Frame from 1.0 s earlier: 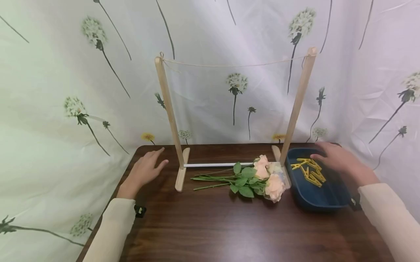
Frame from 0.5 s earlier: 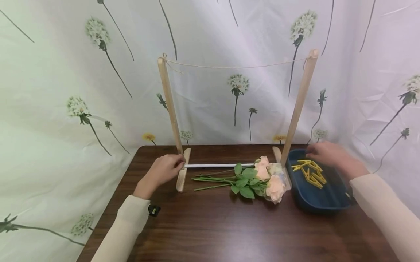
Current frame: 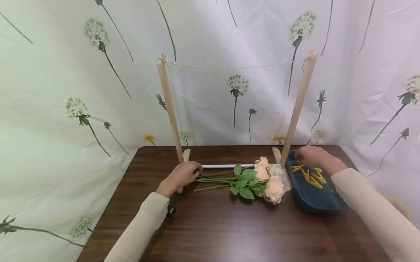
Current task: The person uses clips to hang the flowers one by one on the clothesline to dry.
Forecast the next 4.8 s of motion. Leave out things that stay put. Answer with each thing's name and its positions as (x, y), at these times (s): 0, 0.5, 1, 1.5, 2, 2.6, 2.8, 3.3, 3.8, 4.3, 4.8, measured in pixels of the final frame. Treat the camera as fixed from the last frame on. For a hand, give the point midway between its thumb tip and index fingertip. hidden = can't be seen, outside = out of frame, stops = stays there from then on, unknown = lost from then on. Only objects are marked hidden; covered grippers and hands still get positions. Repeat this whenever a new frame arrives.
small peach rosebud with thin stem: (247, 167) (247, 167) (247, 167) (244, 165) (241, 165) (237, 159) (233, 156) (223, 153) (210, 144) (199, 135) (191, 125)
yellow clothespin: hidden hidden hidden hidden (294, 159) (298, 151) (298, 146) (300, 142) (301, 140) (276, 134) (244, 114)
left hand: (193, 172) (198, 176) (195, 174) (199, 172) (199, 167) (199, 153) (198, 148) (203, 144) (200, 136) (192, 122) (185, 106)
right hand: (288, 162) (284, 168) (283, 169) (283, 168) (284, 160) (286, 152) (285, 148) (287, 140) (288, 138) (265, 133) (235, 113)

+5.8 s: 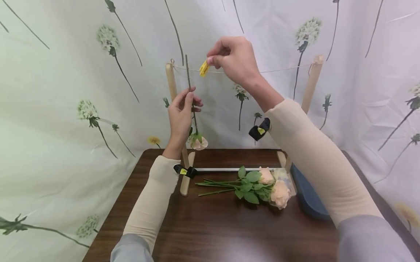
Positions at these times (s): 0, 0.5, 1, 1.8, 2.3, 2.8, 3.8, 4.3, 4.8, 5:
yellow clothespin: (205, 68) (192, 65) stops
left hand: (186, 89) (186, 87) (185, 86) (183, 89) (181, 92) (177, 100) (190, 138) (199, 156) (202, 170) (202, 175)
right hand: (200, 59) (187, 55) (184, 59) (191, 60) (202, 62) (214, 76) (274, 125) (293, 143) (300, 152) (302, 154)

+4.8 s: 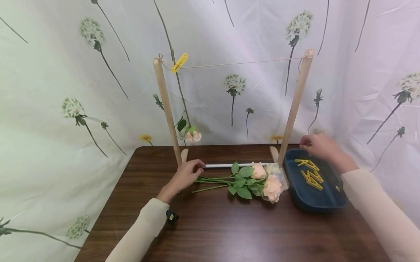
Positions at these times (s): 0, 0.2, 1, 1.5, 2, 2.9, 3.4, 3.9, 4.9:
medium peach rose with green stem: (241, 172) (241, 172) (241, 173) (238, 171) (238, 171) (237, 169) (233, 168) (223, 161) (218, 146)
yellow clothespin: hidden hidden hidden hidden hidden (295, 161) (300, 145) (303, 136) (279, 128)
left hand: (195, 168) (195, 173) (197, 179) (198, 175) (197, 174) (199, 169) (201, 159) (204, 154) (210, 138)
right hand: (292, 147) (294, 149) (290, 164) (286, 168) (285, 168) (287, 159) (288, 146) (289, 136) (264, 129)

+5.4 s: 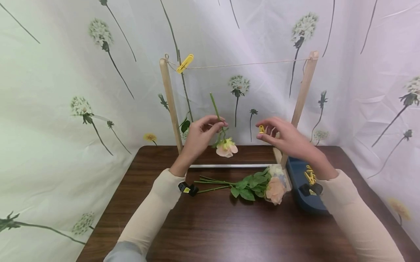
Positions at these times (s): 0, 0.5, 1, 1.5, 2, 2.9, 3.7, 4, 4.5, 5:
medium peach rose with green stem: (220, 130) (216, 117) (212, 107) (209, 103) (206, 103) (204, 105) (203, 105) (203, 105) (201, 107) (206, 107)
yellow clothespin: (261, 130) (247, 126) (240, 113) (234, 97) (220, 65) (205, 64) (202, 69) stops
left hand: (216, 123) (211, 105) (206, 94) (204, 90) (201, 91) (198, 92) (197, 92) (197, 92) (196, 93) (192, 97)
right hand: (248, 132) (236, 126) (232, 110) (228, 91) (216, 57) (200, 56) (196, 61) (196, 57) (214, 54) (234, 66)

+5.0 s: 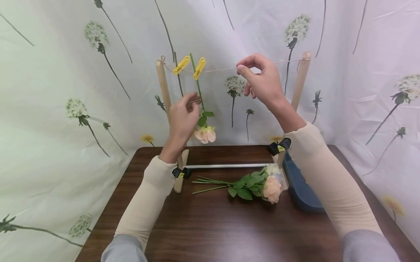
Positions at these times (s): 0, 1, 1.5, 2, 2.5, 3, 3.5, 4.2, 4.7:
left hand: (188, 98) (186, 129) (191, 149) (193, 167) (197, 178) (199, 182) (199, 181) stops
right hand: (229, 67) (265, 103) (283, 122) (294, 138) (297, 151) (298, 164) (297, 168) (294, 169) (294, 164)

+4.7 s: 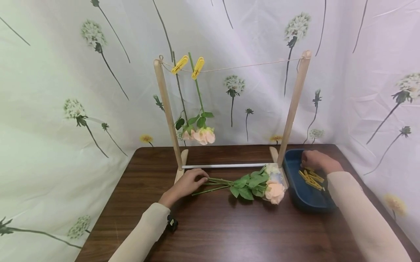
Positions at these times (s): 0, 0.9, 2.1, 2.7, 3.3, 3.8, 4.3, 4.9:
large leafy peach rose: (244, 186) (245, 182) (235, 178) (234, 169) (232, 151) (230, 134) (225, 119) (221, 107)
yellow clothespin: hidden hidden (291, 141) (286, 139) (270, 138) (256, 129) (247, 114) (239, 101)
left hand: (200, 179) (201, 172) (213, 159) (222, 156) (221, 135) (222, 124) (220, 110) (216, 96)
right hand: (294, 164) (293, 151) (279, 142) (272, 141) (257, 137) (244, 128) (234, 112) (229, 97)

